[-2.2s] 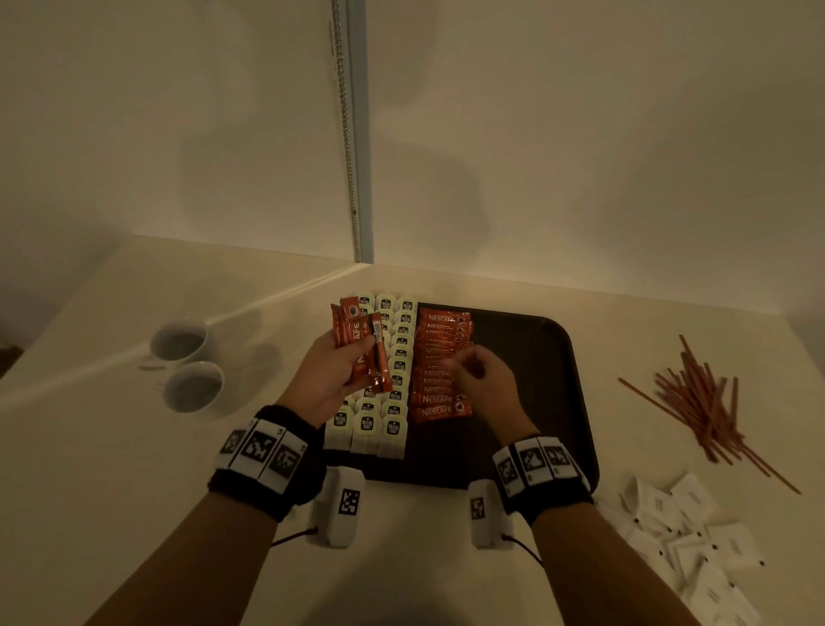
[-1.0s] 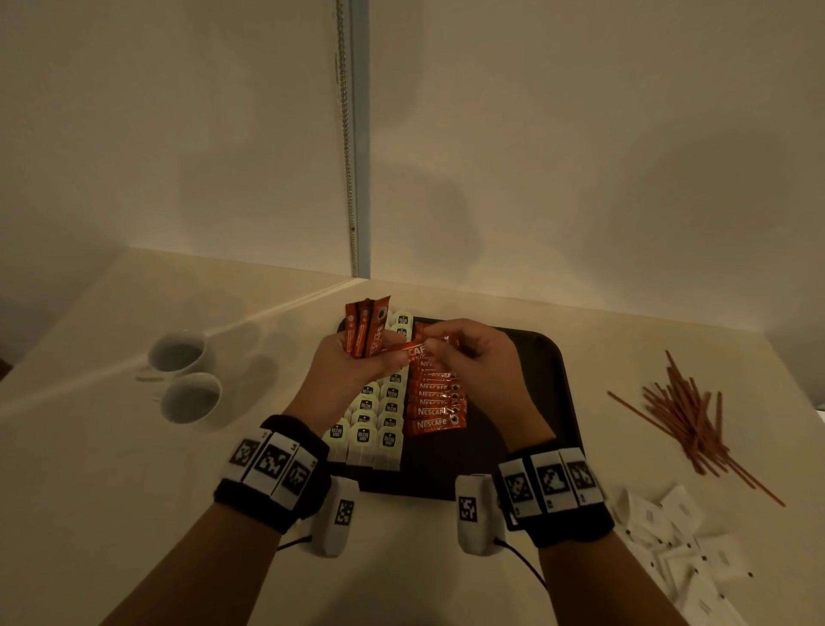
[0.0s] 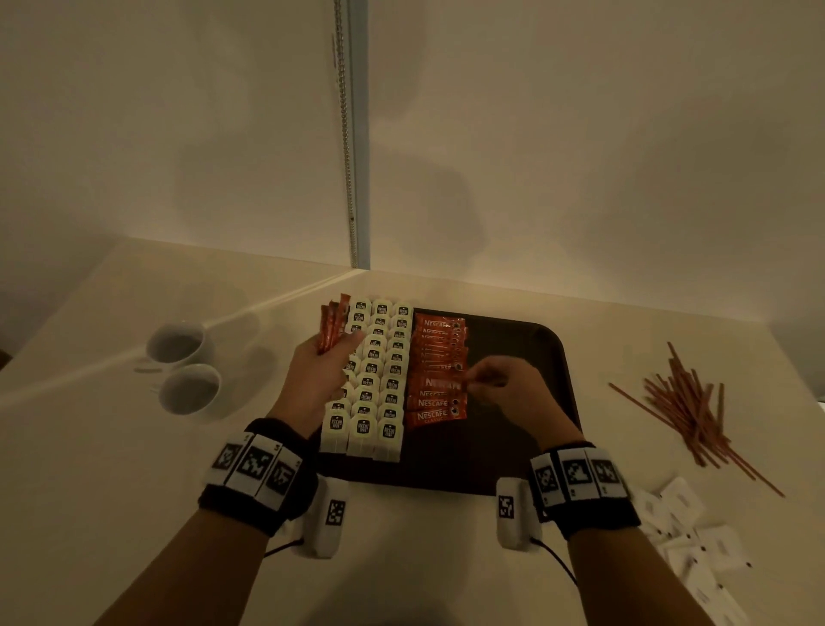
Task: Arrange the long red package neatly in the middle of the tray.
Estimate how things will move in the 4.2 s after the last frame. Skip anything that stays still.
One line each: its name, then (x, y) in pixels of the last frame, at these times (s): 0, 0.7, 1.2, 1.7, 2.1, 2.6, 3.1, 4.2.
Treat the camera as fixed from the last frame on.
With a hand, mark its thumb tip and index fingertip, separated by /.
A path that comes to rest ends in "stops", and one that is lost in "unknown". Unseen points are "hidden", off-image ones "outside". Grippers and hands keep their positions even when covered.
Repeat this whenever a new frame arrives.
bunch of red Nescafe sachets: (334, 324) (332, 327) (347, 336) (368, 330) (364, 314) (359, 310) (332, 311) (349, 330)
red Nescafe sachet: (440, 383) (433, 417) stops
red Nescafe sachet: hidden hidden (372, 339) (410, 340) (402, 352) (407, 355) (437, 439) (435, 433)
left hand: (358, 332)/(355, 345) (354, 342)/(350, 348) (371, 350)/(373, 348) (395, 344)/(388, 346) (392, 337)/(386, 334) (382, 330)/(388, 330) (346, 334)/(360, 327) (367, 345)/(378, 339)
right hand: (469, 388)/(465, 380) (455, 423)/(458, 414) (454, 421)/(462, 411) (423, 339)/(422, 326) (418, 353)/(413, 340) (429, 354)/(425, 346) (457, 435)/(460, 428) (443, 402)/(448, 399)

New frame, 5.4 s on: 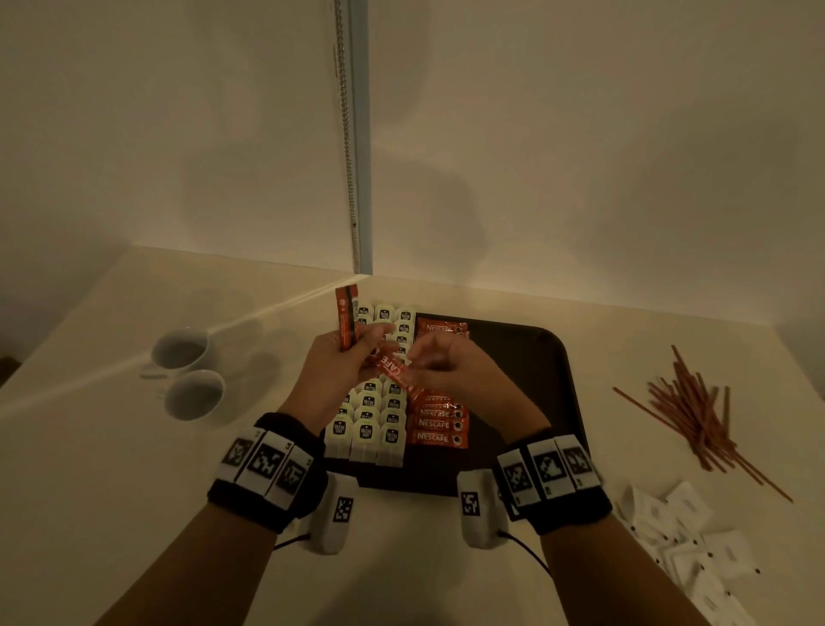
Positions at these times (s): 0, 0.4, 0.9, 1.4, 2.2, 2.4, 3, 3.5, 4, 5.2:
red Nescafe sachet: (397, 372) (415, 336) (415, 347) (414, 348) (434, 451) (435, 447) stops
red Nescafe sachet: (347, 318) (357, 322) (387, 326) (381, 322) (313, 320) (319, 326) (372, 342) (412, 362) (401, 360) (413, 354)
left hand: (380, 328)/(394, 326) (404, 353)/(372, 351) (405, 345)/(411, 333) (401, 342)/(403, 332) (329, 345)/(325, 351) (334, 348)/(335, 356) (363, 363)/(368, 362) (396, 369)/(402, 354) (392, 343)/(388, 322) (392, 349)/(398, 338)
right hand: (406, 375)/(404, 360) (411, 348)/(432, 300) (426, 318)/(420, 315) (433, 342)/(431, 334) (457, 451)/(458, 442) (459, 453)/(461, 445) (454, 443)/(460, 436) (432, 346)/(424, 350) (416, 367)/(417, 358) (436, 352)/(432, 349)

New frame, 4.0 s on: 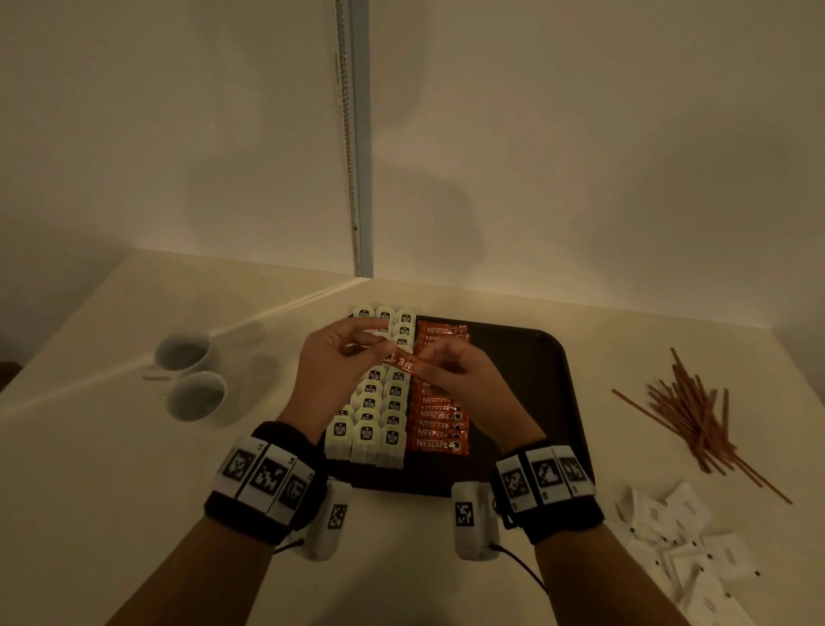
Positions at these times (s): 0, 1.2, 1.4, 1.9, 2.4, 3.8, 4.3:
red Nescafe sachet: (401, 361) (413, 356) (416, 375) (435, 459) stops
left hand: (392, 345)/(389, 324) (393, 350)/(398, 340) (389, 362)/(397, 347) (260, 484)/(276, 476) (248, 492)/(266, 485) (414, 501)/(416, 431) (415, 497)/(417, 429)
right hand: (416, 369)/(417, 360) (436, 354)/(432, 350) (447, 378)/(441, 371) (460, 463)/(462, 455) (460, 457)/(465, 448) (451, 388)/(475, 376) (449, 367)/(474, 357)

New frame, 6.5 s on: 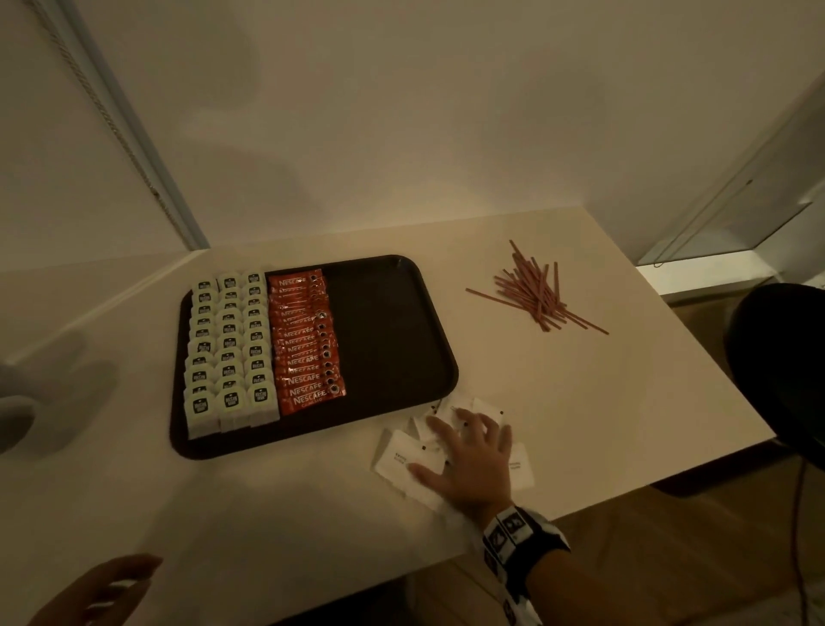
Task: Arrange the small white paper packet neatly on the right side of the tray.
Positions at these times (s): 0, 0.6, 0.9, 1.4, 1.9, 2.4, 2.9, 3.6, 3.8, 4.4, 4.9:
pile of white paper packets: hidden (312, 498) (297, 516) (306, 523) (306, 523) (306, 523) (330, 520) (336, 519) (346, 503) stops
stack of white paper packets: hidden hidden hidden hidden hidden hidden hidden (250, 499) (249, 493) (222, 383) (224, 308)

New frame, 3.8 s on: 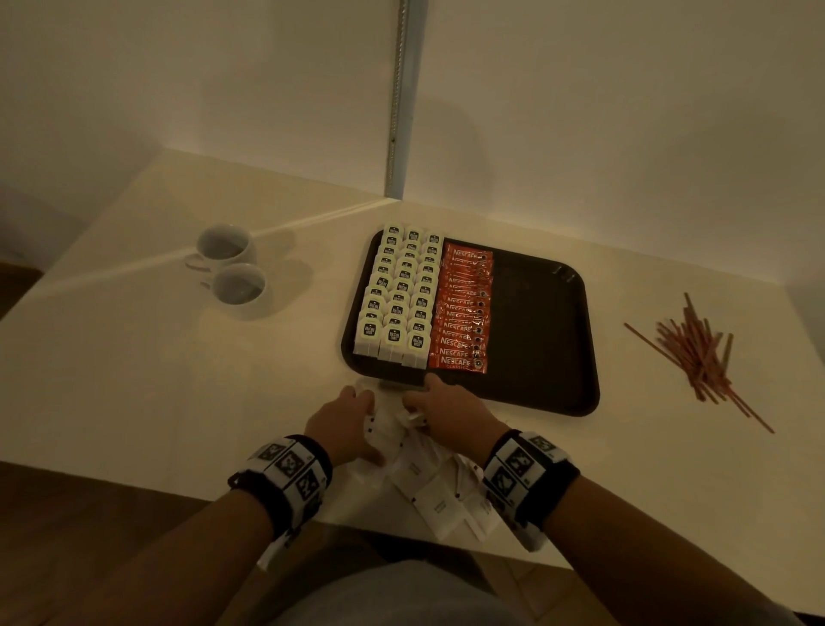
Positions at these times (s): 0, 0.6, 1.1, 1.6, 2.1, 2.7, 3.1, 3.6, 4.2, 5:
stack of white paper packets: (391, 419) (439, 321) (459, 259) (473, 254) (461, 263) (441, 273) (428, 249) (436, 237) (439, 246) (436, 254)
white paper packet: hidden hidden hidden (492, 244) (502, 234) (504, 264) (518, 257) (508, 258) (521, 229) (521, 229)
white paper packet: hidden hidden hidden hidden hidden hidden hidden hidden (455, 247) (513, 259)
left hand: (386, 463)/(370, 416) (403, 274)/(439, 301) (454, 223)/(486, 236) (465, 212)/(496, 222) (492, 240)/(484, 234) (452, 252)/(460, 248) (429, 238)/(441, 228) (439, 219)/(445, 224) (447, 226)/(458, 218) (437, 246)/(448, 231)
right hand: (416, 423)/(406, 407) (440, 334)/(425, 302) (442, 278)/(461, 229) (492, 243)/(500, 212) (513, 241)/(519, 222) (519, 270)/(510, 264) (526, 267)/(527, 263) (520, 266)/(524, 266) (470, 226)/(469, 217) (527, 263)/(523, 259)

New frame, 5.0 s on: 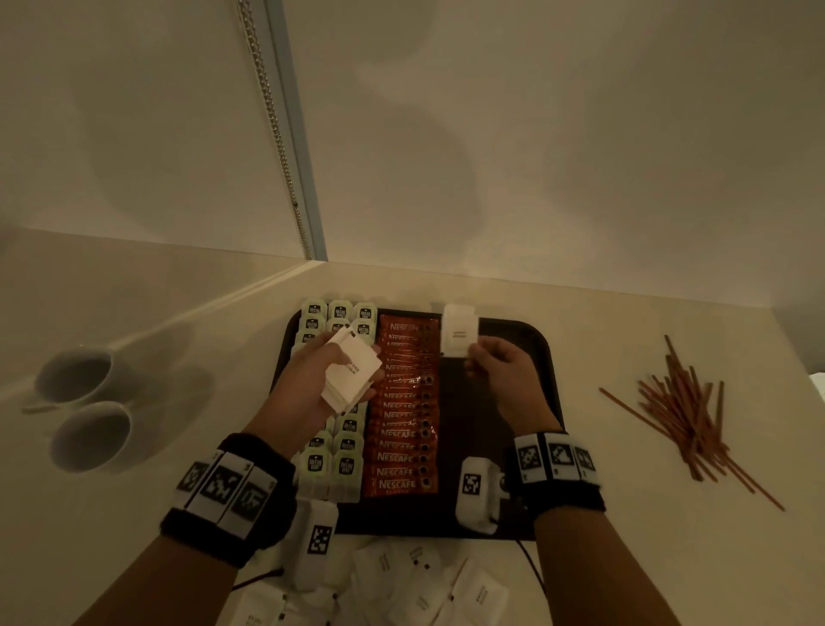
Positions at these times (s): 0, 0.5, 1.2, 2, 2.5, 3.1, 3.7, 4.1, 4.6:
stack of white paper packets: (348, 369) (339, 373) (355, 371) (346, 364) (341, 378) (333, 379) (348, 370) (358, 370) (352, 359)
white paper packet: (459, 336) (490, 327) stops
white paper packet: hidden hidden (363, 362) (391, 370) (467, 335) (455, 331) stops
white paper packet: hidden hidden hidden hidden hidden hidden (353, 362) (371, 360) (389, 362)
left hand: (348, 358)/(362, 335) (337, 357)/(352, 338) (353, 351)/(372, 342) (373, 349)/(370, 339) (340, 357)/(351, 347) (328, 362)/(346, 349) (343, 353)/(357, 339) (361, 343)/(373, 339) (372, 346)/(368, 326)
right hand: (475, 348)/(470, 339) (501, 336)/(502, 337) (474, 321)/(474, 326) (411, 365)/(403, 368) (478, 346)/(483, 339) (470, 338)/(476, 336) (444, 317)/(445, 322) (393, 341)/(390, 340) (405, 355)/(408, 348)

